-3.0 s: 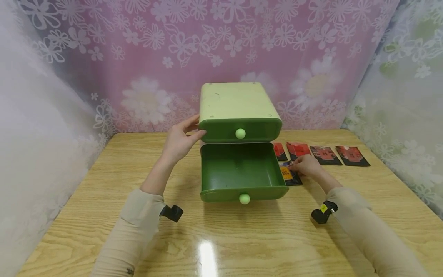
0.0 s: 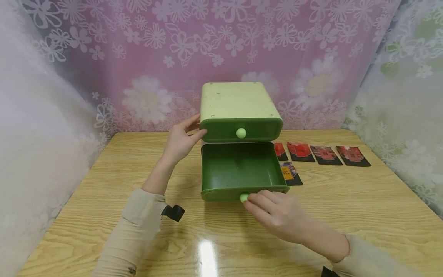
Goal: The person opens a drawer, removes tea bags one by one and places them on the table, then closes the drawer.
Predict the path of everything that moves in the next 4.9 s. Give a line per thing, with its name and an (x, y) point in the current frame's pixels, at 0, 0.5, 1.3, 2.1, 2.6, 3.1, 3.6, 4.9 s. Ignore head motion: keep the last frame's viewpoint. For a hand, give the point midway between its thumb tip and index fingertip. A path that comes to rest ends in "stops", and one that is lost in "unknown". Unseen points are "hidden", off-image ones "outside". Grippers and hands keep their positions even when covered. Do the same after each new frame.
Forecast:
green drawer with round knob: (243, 175) (243, 175) (244, 169) (243, 166) (242, 162) (240, 160) (238, 153) (238, 151)
left hand: (210, 122) (210, 122) (210, 122) (209, 122) (210, 122) (209, 123) (209, 123) (214, 142)
right hand: (251, 203) (246, 201) (246, 193) (244, 184) (242, 176) (241, 169) (240, 159) (244, 168)

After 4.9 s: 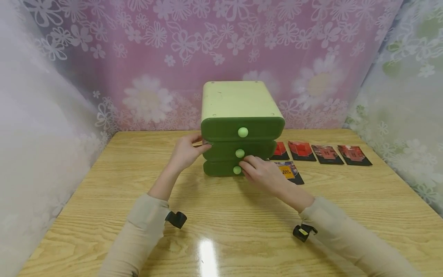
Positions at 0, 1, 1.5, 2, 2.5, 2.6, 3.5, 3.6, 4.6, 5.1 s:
green drawer with round knob: (237, 168) (236, 168) (236, 169) (238, 172) (238, 173) (238, 174) (239, 178) (239, 179) (240, 184) (239, 184)
right hand: (246, 167) (239, 172) (240, 174) (240, 179) (241, 184) (241, 185) (244, 192) (245, 194) (243, 204) (242, 205)

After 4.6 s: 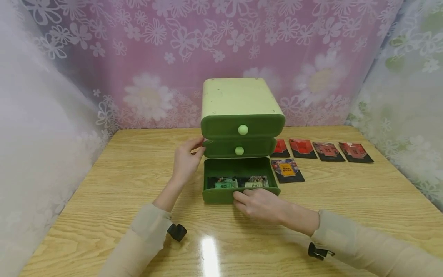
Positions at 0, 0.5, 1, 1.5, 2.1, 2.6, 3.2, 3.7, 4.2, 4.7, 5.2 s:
black tea bag with pale yellow label: (254, 183) (254, 183) (254, 183) (254, 183) (254, 183) (254, 183) (252, 193) (253, 192) (256, 192) (258, 185) (266, 172)
right hand: (243, 202) (242, 203) (244, 203) (245, 212) (246, 199) (258, 184) (260, 190) (261, 191) (260, 187) (267, 179) (279, 167)

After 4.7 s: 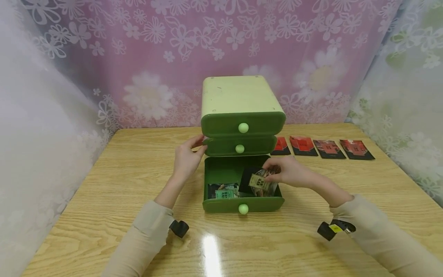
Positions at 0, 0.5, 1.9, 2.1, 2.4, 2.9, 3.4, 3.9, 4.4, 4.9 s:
black tea bag with pale yellow label: (258, 182) (266, 170) (320, 148) (323, 148) (330, 149) (335, 161) (330, 171) (318, 168) stops
right hand: (267, 177) (279, 165) (333, 151) (338, 152) (345, 155) (342, 149) (321, 159) (308, 160) stops

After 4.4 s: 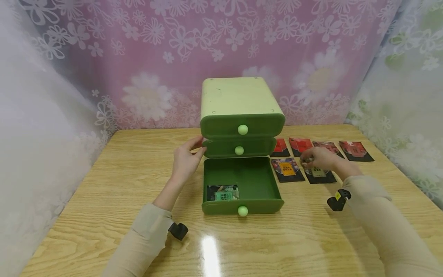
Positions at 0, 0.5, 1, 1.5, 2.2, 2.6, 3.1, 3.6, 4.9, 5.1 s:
right hand: (305, 163) (307, 161) (322, 169) (318, 169) (310, 166) (289, 169) (259, 174) (238, 180) (235, 186) (237, 187)

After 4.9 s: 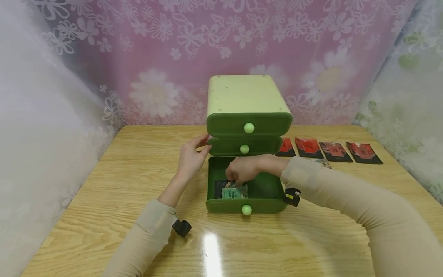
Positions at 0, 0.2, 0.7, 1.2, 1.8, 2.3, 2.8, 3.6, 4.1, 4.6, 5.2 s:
black tea bag with green label: (230, 191) (231, 191) (233, 188) (250, 178) (276, 169) (288, 162) (294, 158) (321, 170) (355, 181) (364, 183) (358, 181)
right hand: (239, 185) (241, 186) (246, 181) (266, 171) (293, 166) (301, 155) (306, 159) (339, 165) (362, 168) stops

